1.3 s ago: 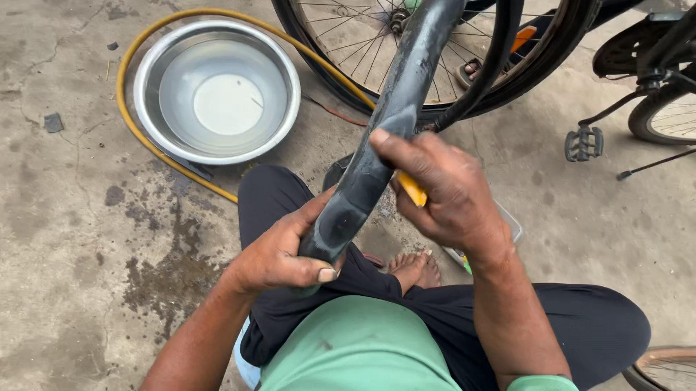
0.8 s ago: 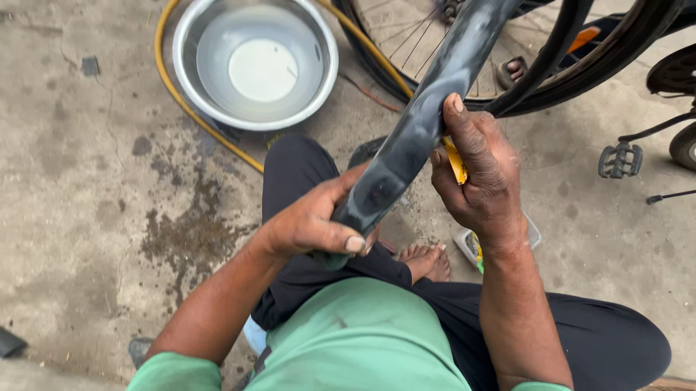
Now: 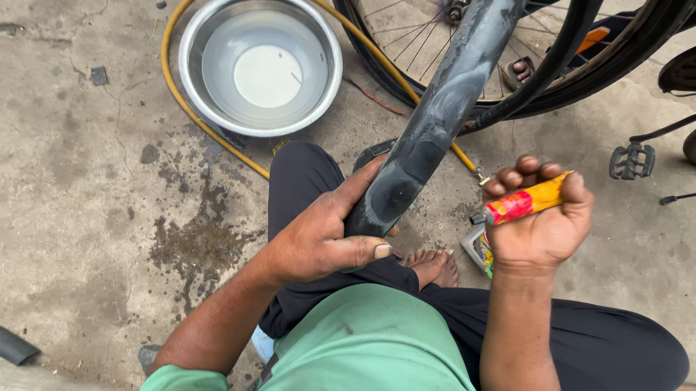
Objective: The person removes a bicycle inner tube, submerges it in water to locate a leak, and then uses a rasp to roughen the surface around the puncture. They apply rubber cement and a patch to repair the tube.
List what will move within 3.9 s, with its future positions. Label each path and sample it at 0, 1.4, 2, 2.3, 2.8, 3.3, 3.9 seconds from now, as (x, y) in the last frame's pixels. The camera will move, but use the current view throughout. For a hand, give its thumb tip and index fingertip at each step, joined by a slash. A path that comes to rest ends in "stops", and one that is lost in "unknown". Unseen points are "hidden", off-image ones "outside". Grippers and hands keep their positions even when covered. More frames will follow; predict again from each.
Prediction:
black bicycle inner tube: (426, 136) (471, 117) (476, 121) (475, 121) (453, 104) (460, 111) (481, 122)
red and yellow rubber cement tube: (527, 201) (560, 223) (555, 232) (553, 231) (534, 248) (460, 236) (512, 211)
small black cement tube cap: (477, 218) (418, 257) (430, 261) (431, 260) (417, 238) (411, 241) hidden
left hand: (381, 255)/(389, 159) (428, 280)/(415, 247) (435, 283)/(420, 252) (436, 285)/(418, 252) (424, 259)/(415, 230) (424, 271)/(417, 231) (435, 292)/(417, 250)
right hand: (577, 175)/(552, 174) (623, 258)/(605, 214) (581, 274)/(599, 236) (578, 271)/(596, 234) (565, 278)/(559, 240) (527, 218)/(492, 201) (477, 202)/(464, 183)

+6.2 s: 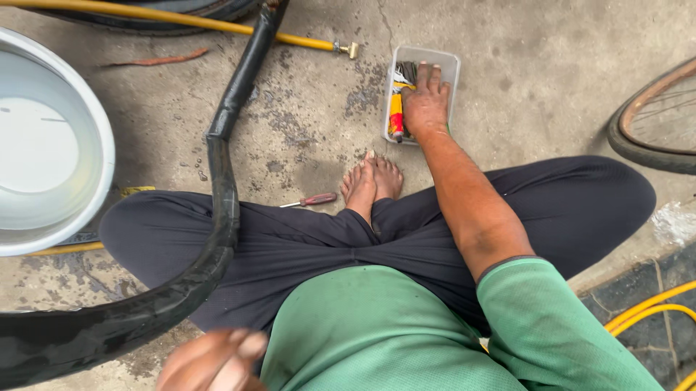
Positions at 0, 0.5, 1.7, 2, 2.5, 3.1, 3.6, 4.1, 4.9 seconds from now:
yellow Omni patch packet: (405, 80) (416, 84) (356, 52) (348, 53) (309, 84) (302, 92) (321, 111) (310, 111) (321, 112)
left hand: outside/(270, 369) (375, 159)/(374, 141) (293, 50)/(340, 40) (328, 59)/(327, 38) (291, 89)/(287, 76) (284, 97)/(279, 85) (304, 112)/(303, 102) (289, 115)/(286, 100) (300, 114)/(298, 102)
right hand: (410, 98)/(411, 84) (429, 82)/(437, 75) (375, 30)/(383, 26) (373, 35)/(372, 22) (369, 108)/(374, 99) (348, 124)/(348, 115) (364, 117)/(367, 105) (365, 109)/(368, 95) (349, 101)/(352, 90)

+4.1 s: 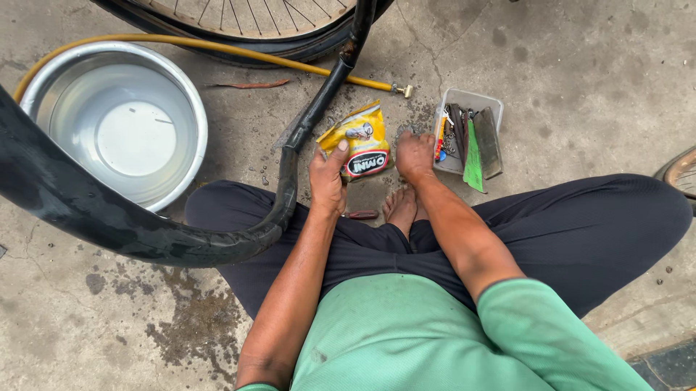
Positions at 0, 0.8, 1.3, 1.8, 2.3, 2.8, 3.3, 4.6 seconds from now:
yellow Omni patch packet: (359, 143) (370, 147) (370, 161) (374, 157) (384, 138) (385, 136) (386, 137) (413, 121)
left hand: (342, 142)/(341, 131) (352, 142)/(351, 132) (355, 145)/(357, 143) (369, 147)/(361, 135) (369, 149)/(369, 129) (379, 143)/(374, 119) (377, 130)/(374, 117) (414, 123)/(414, 108)
right hand: (408, 147)/(412, 136) (394, 134)/(398, 126) (388, 149)/(395, 156) (379, 157)/(375, 155) (398, 135)/(397, 128) (394, 129)/(404, 127) (413, 119)/(414, 118) (424, 114)/(422, 103)

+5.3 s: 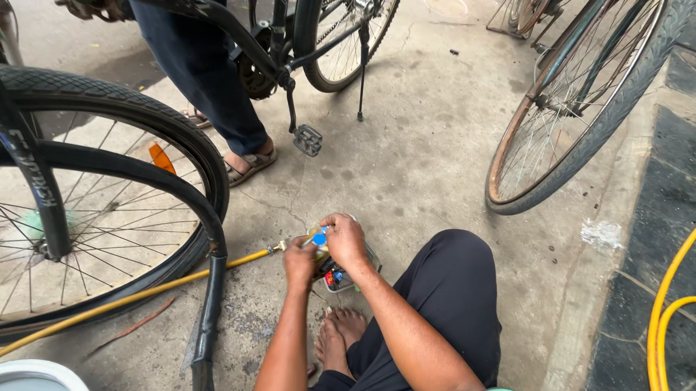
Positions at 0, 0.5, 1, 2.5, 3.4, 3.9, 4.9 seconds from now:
yellow Omni patch packet: (318, 248) (320, 259) (325, 262) stops
round blue-backed rubber patch: (320, 238) (319, 246) (326, 226) (273, 269) (275, 271) (270, 275) (222, 290)
left hand: (316, 246)/(309, 237) (313, 244)/(313, 242) (296, 248)/(302, 248) (266, 271)/(273, 268) (267, 277)/(268, 276) (265, 276)/(268, 271) outside
right hand: (332, 229)/(326, 224) (326, 241)/(320, 239) (331, 230)/(327, 223) (285, 273)/(277, 268) (282, 257)/(277, 259) (279, 274)/(275, 271) (221, 283)/(219, 280)

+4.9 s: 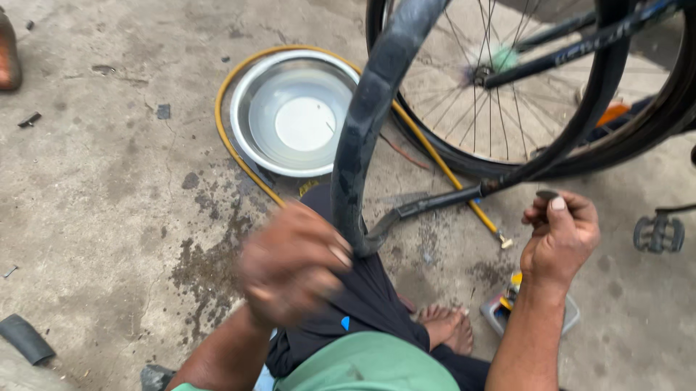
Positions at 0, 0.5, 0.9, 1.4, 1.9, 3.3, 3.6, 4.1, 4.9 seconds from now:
black bicycle inner tube: (364, 119) (364, 119) (364, 119) (248, 153) (248, 56) (263, 64) (313, 64) (339, 105) (443, 200)
round blue-backed rubber patch: (547, 195) (526, 238) (547, 256) (550, 270) (538, 265) (526, 266) (531, 263) (518, 239) (482, 152)
left hand: (334, 270)/(338, 263) (409, 181)/(411, 166) (351, 92)/(339, 74) (491, 179)/(482, 169) (496, 162)/(479, 167) (486, 163)/(483, 173) (463, 146)/(447, 167) (306, 67)/(362, 82) (364, 304)/(427, 263)
right hand: (557, 192)/(559, 189) (539, 244)/(540, 240) (553, 263)/(556, 261) (556, 278)/(553, 273) (546, 272)/(540, 266) (532, 271)/(526, 269) (539, 268)/(535, 267) (527, 236)/(527, 230) (492, 148)/(466, 153)

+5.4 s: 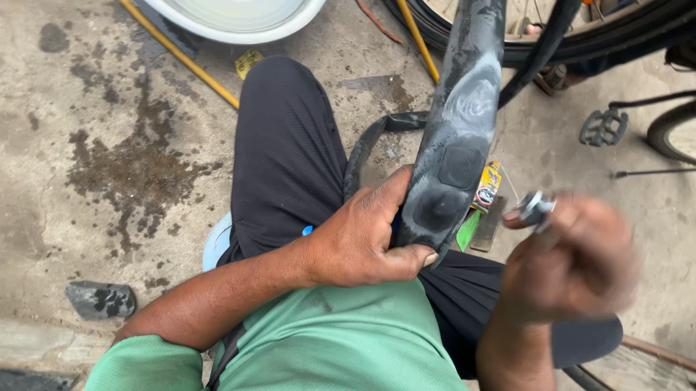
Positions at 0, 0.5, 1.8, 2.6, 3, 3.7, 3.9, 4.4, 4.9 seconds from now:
black bicycle inner tube: (462, 141) (467, 151) (452, 136) (453, 129) (453, 131) (450, 134) (449, 133) (451, 135) (429, 153)
round blue-backed rubber patch: (533, 209) (458, 220) (469, 185) (469, 186) (469, 187) (465, 191) (464, 193) (461, 196) (441, 224)
round blue-backed rubber patch: hidden hidden (425, 171) (454, 188) (455, 190) (455, 199) (452, 199) (476, 193) (493, 160)
left hand: (427, 259)/(438, 190) (434, 263)/(448, 196) (396, 116)/(445, 126) (445, 187)/(446, 186) (442, 186)/(441, 185) (444, 202)/(447, 187) (440, 195)/(449, 187) (431, 190)/(434, 190) (440, 206)/(430, 134)
right hand: (556, 225)/(564, 222) (452, 229)/(467, 230) (480, 166)/(499, 153) (469, 197)/(462, 179) (522, 180)/(512, 182) (461, 205)/(465, 199) (464, 203)/(458, 200) (496, 192)/(489, 195) (497, 174)/(502, 174)

